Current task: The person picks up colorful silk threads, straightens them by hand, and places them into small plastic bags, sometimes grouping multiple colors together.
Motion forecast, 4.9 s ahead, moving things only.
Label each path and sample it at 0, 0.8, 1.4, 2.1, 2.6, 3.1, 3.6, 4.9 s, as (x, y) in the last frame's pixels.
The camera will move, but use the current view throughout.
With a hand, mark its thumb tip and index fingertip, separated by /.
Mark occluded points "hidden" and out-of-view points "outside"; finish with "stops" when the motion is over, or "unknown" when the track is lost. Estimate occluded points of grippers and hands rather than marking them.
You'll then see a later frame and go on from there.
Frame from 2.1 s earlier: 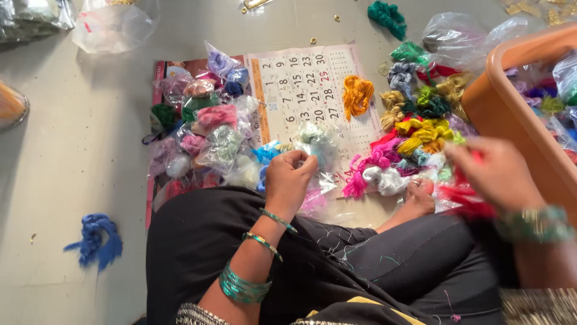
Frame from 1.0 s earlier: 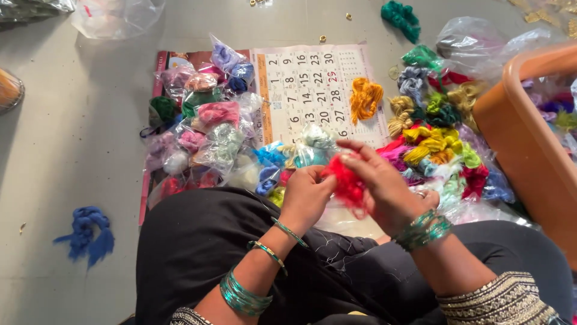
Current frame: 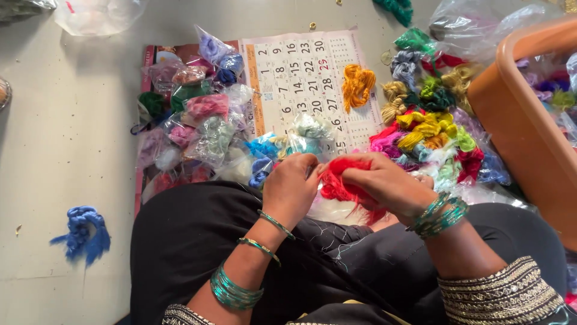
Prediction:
red silk thread bundle: (343, 181) (349, 185) (339, 218) (340, 185) (344, 173) (337, 164) stops
small clear plastic bag: (323, 188) (323, 179) (318, 183) (323, 179) (326, 184) (325, 184) (323, 184) (315, 173)
left hand: (321, 165)/(316, 168) (315, 159)/(310, 165) (314, 155)/(307, 172) (323, 158)/(316, 169) (323, 162)/(317, 164) (324, 164)/(321, 162) (321, 163)/(324, 168) (310, 154)/(312, 159)
right hand: (341, 174)/(326, 175) (341, 185)/(326, 187) (329, 213)/(310, 171) (332, 174)/(327, 167) (346, 161)/(325, 154) (330, 167)/(330, 161) (327, 169)/(329, 160) (333, 172)/(316, 150)

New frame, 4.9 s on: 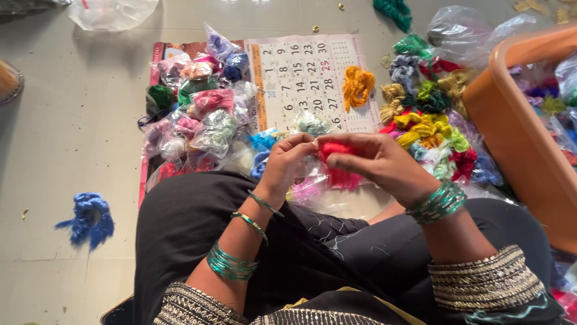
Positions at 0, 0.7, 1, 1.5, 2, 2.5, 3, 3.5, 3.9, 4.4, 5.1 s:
red silk thread bundle: (334, 155) (334, 165) (335, 153) (329, 163) (331, 163) (322, 130) (274, 116) stops
small clear plastic bag: (316, 165) (320, 172) (321, 172) (327, 176) (326, 172) (321, 139) (273, 118) stops
small clear plastic bag: hidden hidden hidden hidden hidden hidden (296, 144) (321, 154) (316, 160) (314, 153) (311, 162)
left hand: (313, 145)/(315, 149) (319, 155)/(321, 162) (319, 153)/(320, 160) (320, 157)/(322, 165) (324, 162)/(323, 167) (315, 138)/(319, 154) (291, 146)/(282, 127) (305, 142)/(317, 144) (312, 160)/(313, 164) (312, 154)/(313, 155) (301, 154)/(307, 153)
right hand: (335, 161)/(319, 140) (332, 166)/(327, 144) (335, 154)/(335, 141) (329, 191)/(326, 168) (333, 183)/(321, 167) (325, 131)/(324, 129) (328, 120)/(316, 115) (347, 144)/(338, 130) (334, 148)/(327, 129) (357, 117)/(354, 111) (362, 102)/(360, 102)

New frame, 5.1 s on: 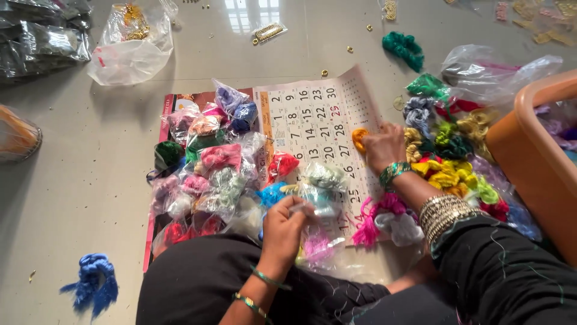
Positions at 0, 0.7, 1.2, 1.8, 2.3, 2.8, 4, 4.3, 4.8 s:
orange silk thread bundle: (362, 139) (374, 220) (377, 209) (378, 216) (377, 206) (414, 202) (384, 210) (361, 220) (365, 225)
small clear plastic bag: (316, 219) (316, 220) (323, 224) (317, 224) (323, 217) (320, 227) (294, 233) (314, 227) (305, 241)
left hand: (304, 211)/(311, 210) (316, 211)/(319, 208) (323, 215)/(326, 211) (309, 204)/(321, 199) (320, 212)/(312, 195) (321, 209)/(324, 206) (290, 203)/(303, 209) (321, 200)/(327, 188) (307, 207)/(315, 210)
right hand: (368, 146)/(366, 146) (365, 202)/(358, 191) (375, 202)/(367, 188) (369, 198)/(357, 199) (363, 207)/(361, 193) (404, 187)/(393, 178) (398, 180)/(372, 171) (371, 188)/(345, 182) (374, 181)/(357, 173)

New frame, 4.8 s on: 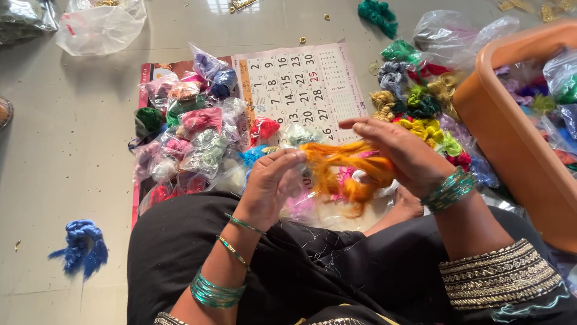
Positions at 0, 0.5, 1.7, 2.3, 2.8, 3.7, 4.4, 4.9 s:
orange silk thread bundle: (350, 167) (359, 168) (360, 158) (359, 140) (351, 119) (334, 163) (316, 150) (335, 151)
small clear plastic bag: (294, 182) (285, 173) (325, 243) stops
left hand: (295, 155)/(303, 158) (275, 145)/(287, 149) (340, 162)/(342, 153) (286, 155)/(291, 168) (254, 125)/(261, 141) (334, 178)/(335, 171) (314, 140)/(317, 155) (318, 153)/(313, 130)
right hand: (358, 130)/(343, 126) (380, 142)/(371, 131) (386, 154)/(374, 138) (456, 123)/(436, 119) (447, 107)/(441, 94) (344, 139)/(328, 135) (328, 160)/(308, 133) (348, 140)/(335, 149)

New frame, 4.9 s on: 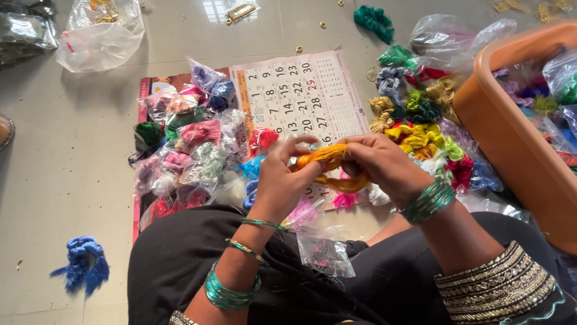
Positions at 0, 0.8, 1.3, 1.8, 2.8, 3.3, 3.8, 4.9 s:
orange silk thread bundle: (330, 162) (319, 155) (338, 139) (314, 174) (326, 170) (331, 165) (330, 151) (339, 171)
left hand: (314, 165)/(308, 142) (313, 154)/(318, 157) (292, 171)/(298, 172) (303, 147)/(305, 177) (317, 164)/(316, 155) (308, 153)/(317, 155) (298, 149)/(302, 152) (365, 178)/(331, 134)
right hand: (342, 151)/(331, 160) (336, 173)/(321, 132) (388, 115)/(383, 111) (324, 175)/(312, 164) (332, 160)/(323, 159) (323, 177)/(312, 141) (368, 136)/(353, 125) (331, 149)/(312, 146)

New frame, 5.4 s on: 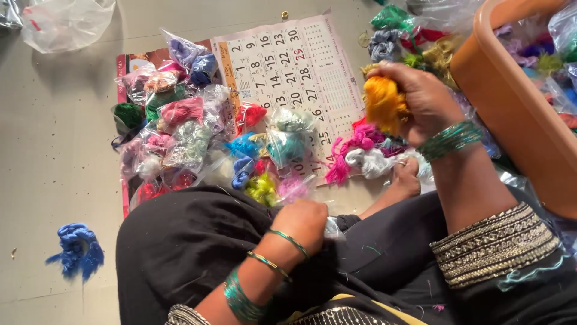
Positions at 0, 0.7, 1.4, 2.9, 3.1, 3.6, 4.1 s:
orange silk thread bundle: (384, 102) (337, 156) (321, 147) (286, 151) (291, 157) (304, 134) (300, 145)
small clear plastic bag: (330, 227) (285, 161) (290, 150) (279, 168) (284, 170) (295, 150) (293, 159)
left hand: (318, 223)/(319, 214) (291, 156)/(282, 155) (274, 135)/(280, 138) (292, 152)/(287, 139) (292, 155)/(288, 135) (291, 157)/(286, 122) (297, 162)/(289, 125)
right hand: (384, 58)/(373, 71) (319, 138)/(322, 149) (308, 140)/(302, 143) (294, 149)/(278, 132) (297, 157)/(283, 152) (293, 136)/(297, 129) (296, 154)/(291, 144)

